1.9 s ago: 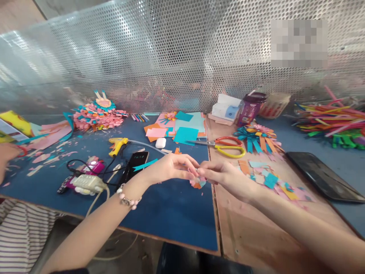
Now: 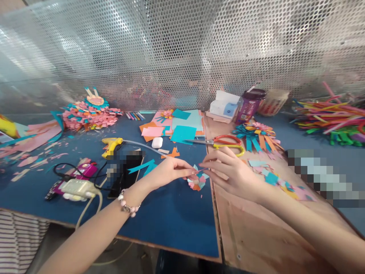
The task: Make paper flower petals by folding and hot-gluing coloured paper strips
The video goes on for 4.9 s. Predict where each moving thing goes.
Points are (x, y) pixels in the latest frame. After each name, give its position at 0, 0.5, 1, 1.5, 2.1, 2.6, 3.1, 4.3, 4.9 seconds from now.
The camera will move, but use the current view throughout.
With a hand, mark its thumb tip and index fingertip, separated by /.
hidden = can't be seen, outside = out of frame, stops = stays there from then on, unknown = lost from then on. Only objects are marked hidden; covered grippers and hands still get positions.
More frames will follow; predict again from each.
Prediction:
thin pink paper strip: (200, 170) (200, 176) (199, 181) (199, 182) (197, 177) (197, 176) (196, 174) stops
left hand: (196, 173)/(198, 175) (197, 179)/(199, 179) (196, 183)/(197, 185) (196, 184)/(197, 184) (196, 180)/(195, 179) (194, 178)/(194, 177) (194, 175)/(193, 175) stops
right hand: (208, 172)/(200, 169) (206, 177)/(206, 179) (204, 181)/(202, 184) (204, 183)/(201, 185) (199, 177)/(198, 179) (197, 178)/(197, 179) (197, 171)/(198, 174) stops

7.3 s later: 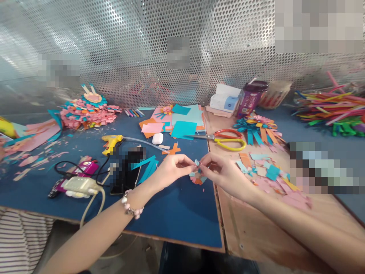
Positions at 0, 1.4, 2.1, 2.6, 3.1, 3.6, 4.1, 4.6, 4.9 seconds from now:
thin pink paper strip: (198, 167) hidden hidden hidden hidden (172, 134) (178, 147) stops
yellow hot glue gun: (112, 141) hidden hidden (134, 110) (197, 122) (212, 165) (206, 173) stops
right hand: (200, 167)/(202, 171) (202, 166)/(201, 172) (204, 167)/(203, 173) (179, 148)/(175, 151) (191, 114)/(179, 123) (203, 167)/(196, 169) (200, 178)/(197, 187) (200, 179)/(199, 191) (200, 179)/(200, 190)

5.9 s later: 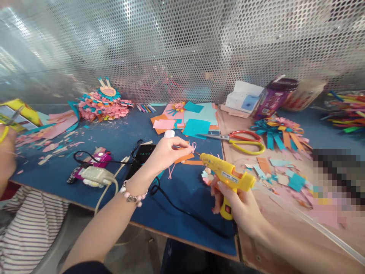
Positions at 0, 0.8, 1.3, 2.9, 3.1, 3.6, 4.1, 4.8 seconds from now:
thin pink paper strip: (193, 148) (193, 148) (193, 147) (147, 110) (167, 120) (194, 142) (197, 146) (197, 148)
yellow hot glue gun: (228, 175) (227, 175) (228, 174) (116, 133) stops
left hand: (193, 149)/(192, 151) (193, 149)/(192, 151) (193, 149)/(192, 150) (147, 114)/(147, 113) (166, 124)/(167, 122) (193, 145)/(193, 145) (196, 148)/(197, 151) (196, 150)/(195, 155)
right hand: (217, 180)/(214, 192) (217, 180)/(212, 186) (218, 179)/(212, 185) (150, 89)/(143, 107) (168, 100)/(164, 118) (197, 143)/(195, 144) (200, 145)/(198, 149) (203, 147)/(201, 151)

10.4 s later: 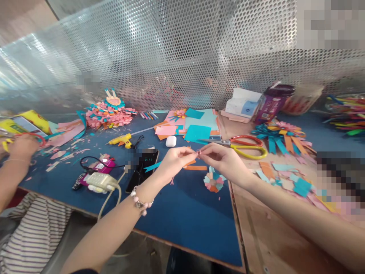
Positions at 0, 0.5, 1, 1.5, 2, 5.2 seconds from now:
thin pink paper strip: (199, 153) (199, 153) (199, 154) (199, 154) (203, 160) (225, 203)
left hand: (197, 154)/(199, 156) (198, 156)/(199, 158) (198, 156)/(199, 158) (197, 157)/(198, 157) (202, 163)/(202, 165) (220, 201)/(220, 201)
right hand: (201, 155)/(199, 158) (201, 155)/(200, 159) (201, 156)/(200, 159) (204, 154)/(200, 158) (226, 188)/(212, 181) (233, 206)/(232, 215)

